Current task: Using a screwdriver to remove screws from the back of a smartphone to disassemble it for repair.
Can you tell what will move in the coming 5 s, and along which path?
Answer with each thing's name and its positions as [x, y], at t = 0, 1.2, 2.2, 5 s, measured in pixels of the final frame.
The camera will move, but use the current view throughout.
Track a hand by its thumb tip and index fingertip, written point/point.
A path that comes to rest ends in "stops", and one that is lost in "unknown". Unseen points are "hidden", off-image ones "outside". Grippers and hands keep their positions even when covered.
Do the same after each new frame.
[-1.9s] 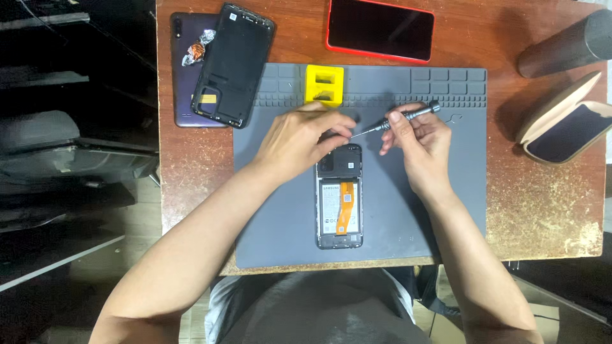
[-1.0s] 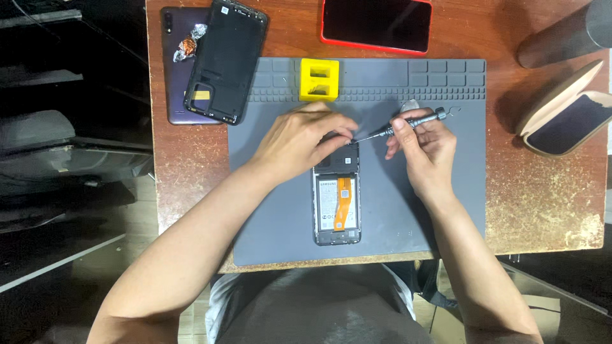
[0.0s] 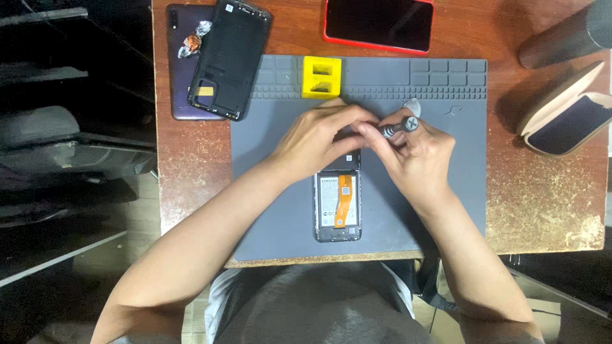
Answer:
left hand: [368, 141]/[374, 123] [376, 149]/[381, 115] [377, 151]/[382, 115] outside

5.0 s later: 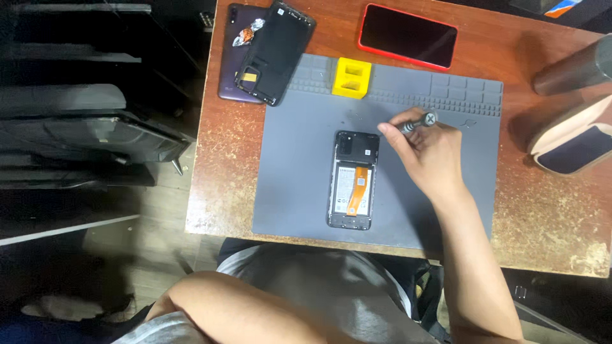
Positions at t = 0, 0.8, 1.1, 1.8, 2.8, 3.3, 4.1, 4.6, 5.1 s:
metal precision screwdriver: [409, 126] [410, 105] [405, 111] [413, 117] [423, 136] [425, 156] [427, 159] stops
left hand: outside [353, 72]/[345, 79] [350, 72]/[344, 79] [361, 92]/[355, 92] [369, 132]/[372, 124] [369, 134]/[371, 127] [376, 142]/[379, 138] [379, 145]/[383, 142] [380, 137]/[381, 133]
right hand: [384, 124]/[392, 126] [394, 102]/[396, 105] [393, 108]/[396, 109] [406, 113]/[407, 114] [414, 131]/[413, 132] [412, 151]/[413, 152] [412, 154]/[415, 154] stops

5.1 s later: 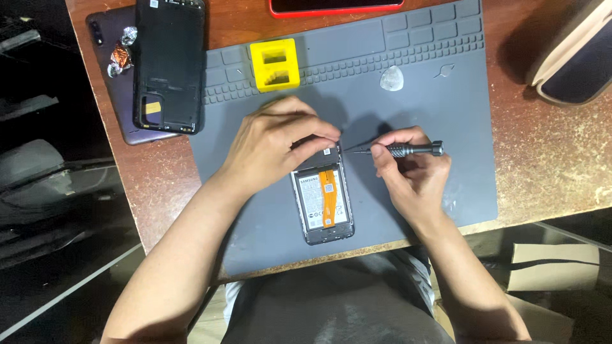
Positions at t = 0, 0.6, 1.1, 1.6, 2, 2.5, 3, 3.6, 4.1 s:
metal precision screwdriver: [397, 150] [399, 149] [396, 146] [395, 145] [394, 145] [393, 153] [360, 152] [343, 140] [351, 140]
left hand: [334, 143]/[332, 138] [331, 137]/[332, 132] [331, 137]/[331, 131] [330, 137]/[330, 131] [331, 138]/[331, 132] [330, 140]/[330, 134] [343, 155]/[342, 136] [340, 153]/[334, 141] [348, 157]/[343, 136]
right hand: [375, 145]/[380, 145] [378, 144]/[383, 144] [377, 144]/[381, 141] [377, 144]/[381, 140] [376, 144]/[380, 140] [368, 150]/[378, 144] [328, 147]/[352, 146] [346, 158]/[355, 152] [337, 155]/[366, 146]

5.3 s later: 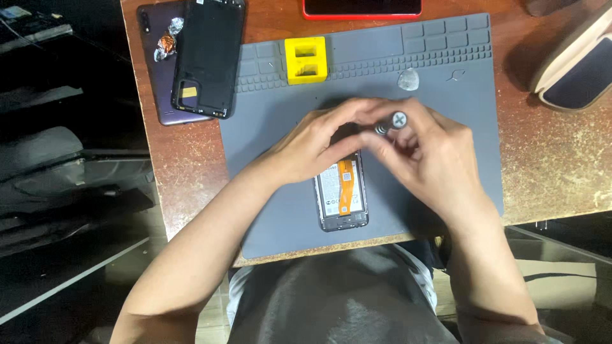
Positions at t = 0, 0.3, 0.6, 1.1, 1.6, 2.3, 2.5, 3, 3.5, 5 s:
metal precision screwdriver: [382, 128] [380, 127] [387, 130] [385, 131] [422, 126] [430, 132] [430, 131] [409, 138] stops
left hand: [372, 149]/[381, 102] [369, 142]/[385, 93] [372, 144]/[383, 93] [371, 145]/[382, 104] [369, 133]/[384, 106] [368, 130]/[375, 121] [367, 130]/[374, 121] [364, 136]/[370, 128] [363, 138]/[370, 130] [357, 149]/[381, 132]
right hand: [358, 141]/[381, 119] [359, 139]/[383, 129] [360, 138]/[380, 121] [363, 140]/[377, 126] [409, 124]/[417, 120] [426, 126]/[426, 126] [424, 126]/[423, 127] [402, 133]/[402, 136] stops

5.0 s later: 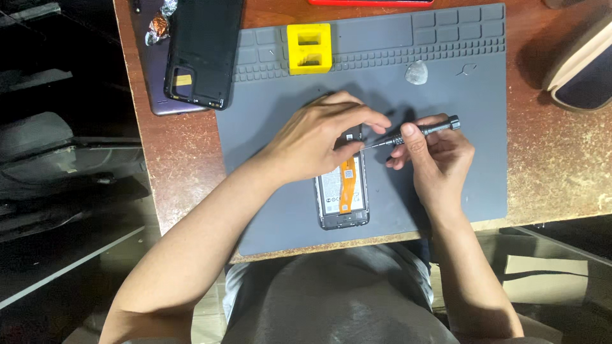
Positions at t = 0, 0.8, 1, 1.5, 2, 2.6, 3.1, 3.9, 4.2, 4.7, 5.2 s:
right hand: [405, 128]/[405, 133] [405, 127]/[403, 130] [404, 127]/[404, 130] [405, 128]/[405, 131] [405, 128]/[405, 131] [405, 131]/[407, 132] [406, 131]/[408, 133] [406, 131]/[409, 132] [406, 131]/[408, 133] [404, 135]/[409, 135] [388, 139]/[404, 136]

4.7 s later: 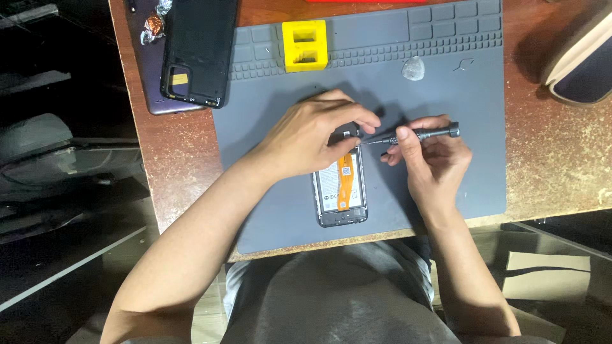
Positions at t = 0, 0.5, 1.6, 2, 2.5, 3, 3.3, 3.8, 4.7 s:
metal precision screwdriver: [412, 136] [408, 141] [389, 133] [390, 135] [383, 140] [398, 127] [412, 124] [387, 86] [362, 87]
left hand: [356, 140]/[375, 129] [367, 145]/[381, 127] [374, 152]/[385, 114] [374, 148]/[384, 114] [375, 156]/[386, 114] [369, 140]/[377, 99] [350, 106]/[348, 74] [326, 72]/[318, 71] [316, 62]/[310, 69]
right hand: [402, 131]/[407, 132] [385, 136]/[401, 133] [363, 137]/[386, 128] [361, 133]/[386, 128] [360, 142]/[376, 132] [367, 130]/[390, 127] [393, 114]/[411, 118] [376, 90]/[377, 79] [351, 93]/[353, 79]

